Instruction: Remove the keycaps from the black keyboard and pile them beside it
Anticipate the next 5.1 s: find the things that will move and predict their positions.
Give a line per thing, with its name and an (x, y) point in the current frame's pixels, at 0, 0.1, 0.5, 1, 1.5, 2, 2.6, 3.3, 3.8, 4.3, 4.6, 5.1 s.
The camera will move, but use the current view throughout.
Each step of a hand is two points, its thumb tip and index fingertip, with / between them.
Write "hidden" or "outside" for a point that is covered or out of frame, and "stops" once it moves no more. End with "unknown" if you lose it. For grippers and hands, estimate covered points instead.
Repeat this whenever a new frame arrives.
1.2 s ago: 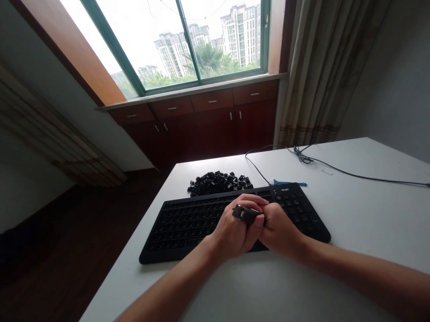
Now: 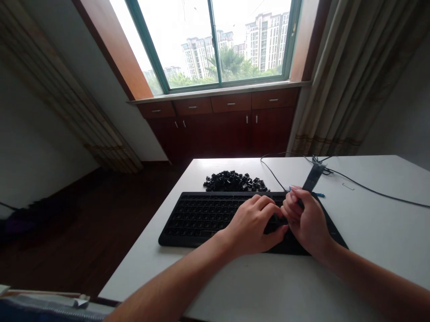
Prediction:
black keycap puller with wire loops: (308, 187) (309, 188) (309, 191) (305, 192) (302, 192) (311, 188) (304, 192) (302, 191) (299, 194) (267, 205) (262, 206) (277, 200)
black keycap: hidden hidden (278, 227) (237, 185) (230, 180) hidden hidden hidden hidden hidden hidden hidden
left hand: (287, 229)/(283, 218) (291, 238)/(287, 219) (292, 235)/(287, 227) (243, 185)/(243, 181) (233, 180)/(235, 172) (284, 233)/(278, 226) (295, 245)/(292, 240) (294, 246)/(285, 241) (288, 244)/(279, 240) (276, 209)/(282, 208) (262, 201)/(273, 205) (280, 212)/(284, 197)
right hand: (289, 187)/(299, 205) (290, 187)/(297, 204) (289, 191)/(299, 209) (284, 191)/(292, 203) (281, 192)/(290, 205) (294, 184)/(289, 176) (291, 185)/(289, 177) (288, 188)/(298, 209) (283, 192)/(294, 216) (262, 218)/(254, 208) (258, 221)/(252, 211) (274, 209)/(271, 206)

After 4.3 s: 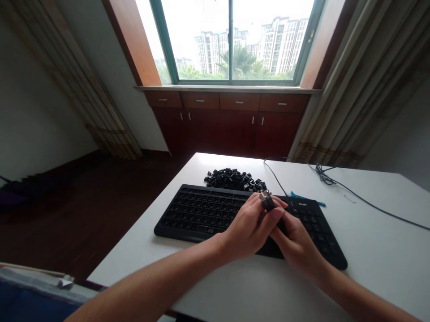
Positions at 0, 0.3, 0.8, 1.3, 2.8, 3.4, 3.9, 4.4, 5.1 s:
black keycap puller with wire loops: (270, 207) (265, 207) (281, 203) (306, 190) (305, 199) (308, 204) (299, 206) (275, 216) (270, 213)
left hand: (280, 212)/(286, 212) (267, 202)/(277, 208) (284, 216)/(288, 201) (277, 207)/(275, 209) (277, 206)/(276, 213) (278, 207)/(276, 212) (277, 210)/(278, 208) (286, 220)/(291, 222) (291, 220)/(291, 226)
right hand: (264, 219)/(255, 208) (259, 222)/(253, 211) (278, 212)/(274, 209) (291, 199)/(291, 199) (292, 196)/(292, 196) (292, 204)/(292, 204) (287, 215)/(288, 213) (266, 226)/(256, 212) (264, 227)/(262, 232)

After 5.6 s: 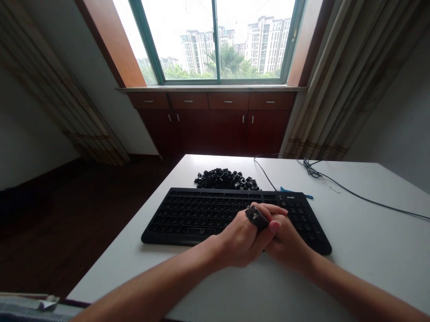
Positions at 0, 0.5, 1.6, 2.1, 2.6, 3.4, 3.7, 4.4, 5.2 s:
black keycap puller with wire loops: (259, 219) (259, 226) (301, 190) (306, 196) (297, 196) (287, 193) (284, 193) (271, 197) (251, 196)
black keycap: hidden hidden (270, 216) (268, 220) (224, 180) hidden hidden hidden hidden
left hand: (277, 227)/(276, 228) (280, 234)/(278, 231) (280, 245)/(268, 210) (274, 227)/(273, 220) (228, 180)/(231, 175) (273, 251)/(263, 234) (271, 242)/(256, 236) (261, 210)/(255, 202) (255, 198)/(266, 199)
right hand: (257, 230)/(252, 237) (258, 230)/(253, 236) (277, 193)/(290, 214) (281, 194)/(291, 214) (279, 195)/(270, 189) (273, 194)/(273, 212) (271, 196)/(272, 212) (260, 204)/(261, 214) (252, 217)/(248, 213)

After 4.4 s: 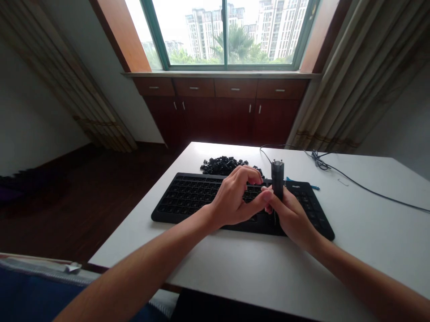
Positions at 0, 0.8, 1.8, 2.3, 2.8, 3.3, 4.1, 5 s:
black keycap puller with wire loops: (277, 184) (257, 181) (279, 180) (276, 181) (281, 179) (282, 178) (276, 183) (272, 187)
left hand: (268, 195)/(262, 187) (263, 183)/(273, 185) (261, 175)/(272, 179) (273, 187)/(278, 181) (266, 179)/(272, 173) (265, 179)/(271, 175) (269, 184)/(275, 178) (278, 194)/(281, 186)
right hand: (266, 190)/(266, 200) (257, 202)/(253, 199) (270, 186)/(265, 192) (269, 190)/(265, 195) (274, 180)/(273, 192) (277, 179)/(273, 192) (268, 186)/(265, 189) (270, 202)/(263, 183)

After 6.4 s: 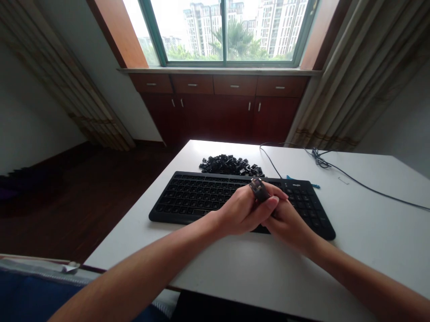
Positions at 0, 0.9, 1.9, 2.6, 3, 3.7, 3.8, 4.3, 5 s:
black keycap puller with wire loops: (261, 192) (269, 192) (320, 171) (314, 169) (330, 160) (321, 163) (322, 163) (322, 160) (334, 158)
black keycap: hidden hidden (235, 170) (220, 162) hidden hidden hidden hidden hidden
left hand: (277, 202)/(281, 202) (283, 210)/(284, 196) (242, 171)/(245, 169) (227, 161)/(230, 157) (251, 178)/(250, 171) (274, 212)/(275, 199) (274, 212)/(276, 198) (277, 220)/(280, 206) (277, 218)/(280, 208)
right hand: (253, 206)/(251, 210) (255, 201)/(257, 207) (297, 168)/(301, 191) (295, 167)/(292, 184) (313, 155)/(297, 166) (311, 155)/(301, 172) (311, 156)/(303, 171) (310, 155)/(300, 171) (324, 150)/(320, 169)

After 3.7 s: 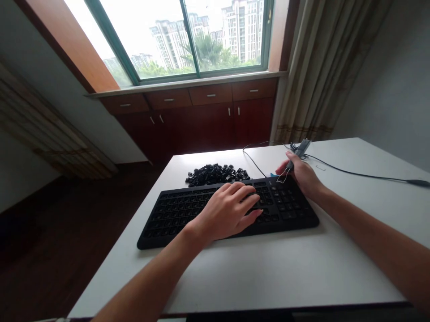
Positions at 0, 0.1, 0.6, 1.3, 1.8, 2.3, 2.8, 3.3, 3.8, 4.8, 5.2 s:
black keycap puller with wire loops: (296, 157) (296, 157) (294, 155) (301, 152) (296, 155) (292, 156) (284, 161) (281, 161) (257, 182) (249, 192) (249, 193)
left hand: (260, 213)/(260, 200) (260, 212)/(260, 199) (265, 219)/(265, 205) (265, 218)/(266, 207) (265, 219)/(266, 208) (265, 218)/(265, 208) (264, 218)/(265, 208) (264, 217)/(266, 207) (257, 190)/(256, 177) (259, 190)/(262, 194) (259, 193)/(263, 198)
right hand: (286, 152)/(281, 168) (286, 152)/(282, 168) (283, 152)/(278, 168) (291, 147)/(293, 163) (289, 149)/(285, 149) (286, 152)/(281, 153) (274, 158)/(278, 165) (274, 162)/(278, 167) (255, 191)/(252, 189) (256, 201)/(250, 196) (256, 205)/(259, 200)

